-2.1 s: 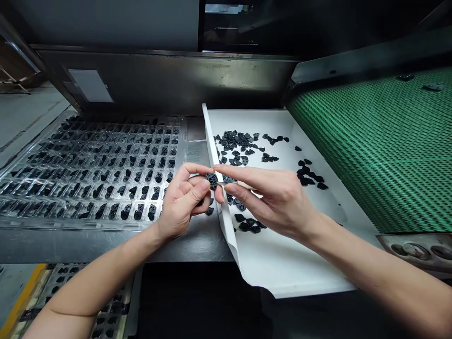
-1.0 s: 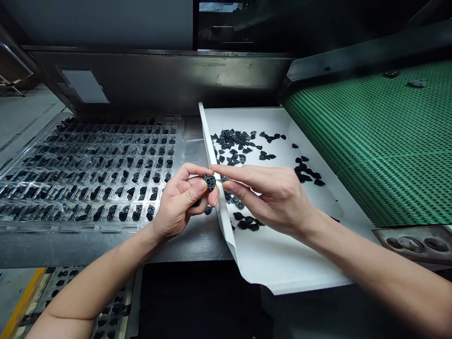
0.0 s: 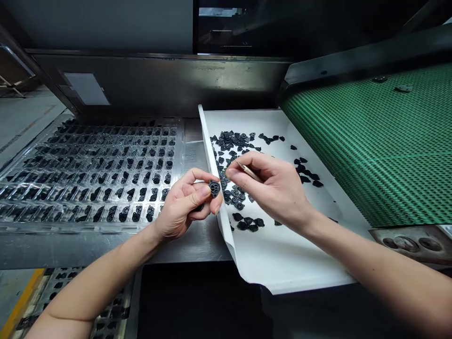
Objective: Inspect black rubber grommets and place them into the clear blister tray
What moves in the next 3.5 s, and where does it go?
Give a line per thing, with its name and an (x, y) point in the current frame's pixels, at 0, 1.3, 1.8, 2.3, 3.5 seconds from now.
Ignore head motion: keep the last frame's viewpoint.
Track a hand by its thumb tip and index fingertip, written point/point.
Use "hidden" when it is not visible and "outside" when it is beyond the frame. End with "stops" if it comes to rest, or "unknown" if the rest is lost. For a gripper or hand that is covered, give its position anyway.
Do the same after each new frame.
small metal trimming knife: (249, 171) hidden (242, 196) (228, 209) outside
black rubber grommet: (214, 188) (222, 192) (160, 136) hidden hidden
left hand: (212, 185)/(217, 182) (228, 203)/(228, 187) (156, 130)/(157, 130) (160, 113)/(156, 113) (201, 156)/(205, 162)

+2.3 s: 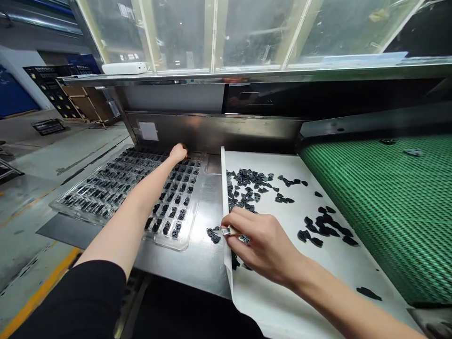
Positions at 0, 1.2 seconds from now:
small metal trimming knife: (230, 233) outside
left hand: (192, 148)/(189, 148) (215, 185)/(218, 191)
right hand: (236, 230)/(227, 232) outside

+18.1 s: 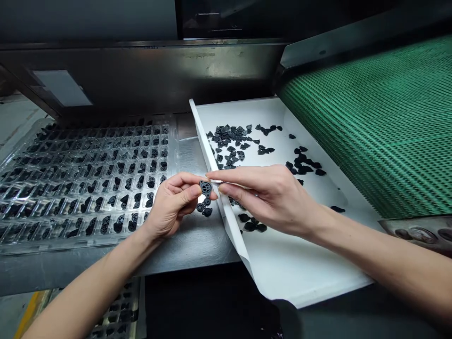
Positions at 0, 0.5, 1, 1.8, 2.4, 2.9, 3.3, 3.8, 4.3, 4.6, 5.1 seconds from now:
small metal trimming knife: (223, 185) (222, 190) (238, 180) (230, 182) (220, 195) (220, 199) (232, 207) (227, 204) (237, 182) (238, 181) (229, 175)
black rubber grommet: (206, 187) (204, 187) (207, 187) (190, 171) hidden hidden hidden hidden hidden hidden hidden
black rubber grommet: hidden hidden hidden hidden hidden hidden (195, 204) (200, 209) (212, 190) (212, 191) (209, 186)
left hand: (203, 183)/(204, 183) (202, 184)/(202, 184) (204, 184)/(207, 185) (187, 168)/(193, 166) (161, 113)/(156, 112) (154, 96)/(161, 112) (196, 155)/(225, 168) (197, 171)/(228, 171) (212, 197)/(219, 175) (214, 193)/(220, 178) (209, 188)/(214, 175)
right hand: (223, 187)/(209, 176) (220, 193)/(207, 174) (221, 185)/(211, 165) (227, 183)/(210, 166) (225, 195)/(205, 191) (226, 198)/(208, 198) (222, 203)/(203, 196) (220, 203)/(199, 199) (211, 186)/(225, 207) (215, 188)/(224, 206) (230, 178)/(215, 168)

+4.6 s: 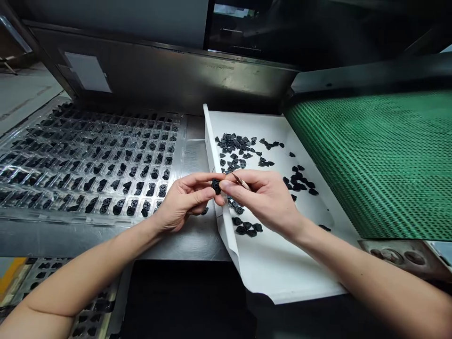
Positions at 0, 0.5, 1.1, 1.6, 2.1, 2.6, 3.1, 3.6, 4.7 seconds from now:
small metal trimming knife: (241, 181) (234, 175) (229, 186) (225, 186) (224, 183) (223, 187) (229, 182) (243, 185) (243, 183)
left hand: (218, 188)/(224, 176) (213, 183)/(219, 173) (212, 182)/(211, 175) (211, 185)/(210, 177) (210, 185)/(209, 179) (209, 185)/(208, 178) (210, 184)/(211, 178) (214, 191)/(213, 183) (214, 192)/(215, 181)
right hand: (219, 183)/(224, 201) (234, 177)/(221, 166) (226, 185)/(217, 170) (226, 187)/(215, 172) (227, 186)/(214, 173) (225, 189)/(213, 173) (226, 183)/(218, 173) (225, 185)/(225, 194) (235, 186)/(234, 192)

